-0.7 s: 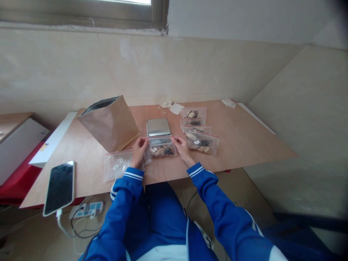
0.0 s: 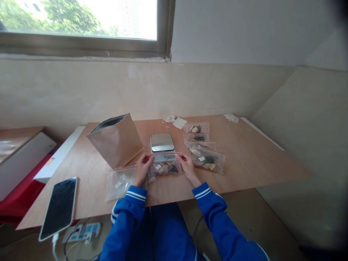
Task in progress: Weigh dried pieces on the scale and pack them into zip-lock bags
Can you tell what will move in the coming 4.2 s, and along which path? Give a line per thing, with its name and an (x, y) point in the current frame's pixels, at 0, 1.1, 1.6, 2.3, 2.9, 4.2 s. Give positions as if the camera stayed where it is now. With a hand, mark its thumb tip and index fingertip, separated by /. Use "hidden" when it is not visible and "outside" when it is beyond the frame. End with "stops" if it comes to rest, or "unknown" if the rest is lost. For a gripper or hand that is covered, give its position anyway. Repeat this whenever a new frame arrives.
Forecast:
clear zip-lock bag filled with dried pieces: (166, 165) (160, 167) (161, 167) (161, 166) (162, 164) (177, 159)
left hand: (153, 157)/(153, 157) (156, 159)/(156, 159) (156, 159)/(157, 159) (154, 158)/(155, 157) (153, 158)/(154, 158) (141, 153)/(154, 154)
right hand: (177, 155)/(175, 154) (161, 157)/(161, 153) (160, 157)/(158, 158) (160, 156)/(161, 157) (168, 156)/(166, 158) (196, 148)/(193, 151)

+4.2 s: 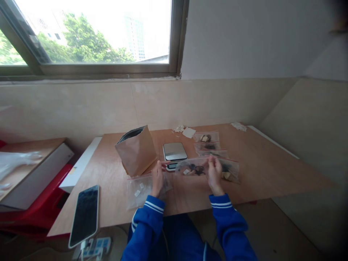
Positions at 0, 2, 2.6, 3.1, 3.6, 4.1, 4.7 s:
clear zip-lock bag filled with dried pieces: (194, 168) (224, 170) stops
brown kraft paper pouch with red label: (136, 151) (146, 161) (145, 163) (145, 160) (151, 157) (148, 152) (148, 154)
handful of dark brown dried pieces: hidden hidden hidden hidden hidden (182, 150) (171, 151)
left hand: (159, 162)/(170, 164) (150, 176)/(147, 176) (152, 175)/(149, 176) (146, 169)/(145, 172) (149, 163)/(147, 164) (142, 156)/(139, 158) (140, 157)/(137, 159)

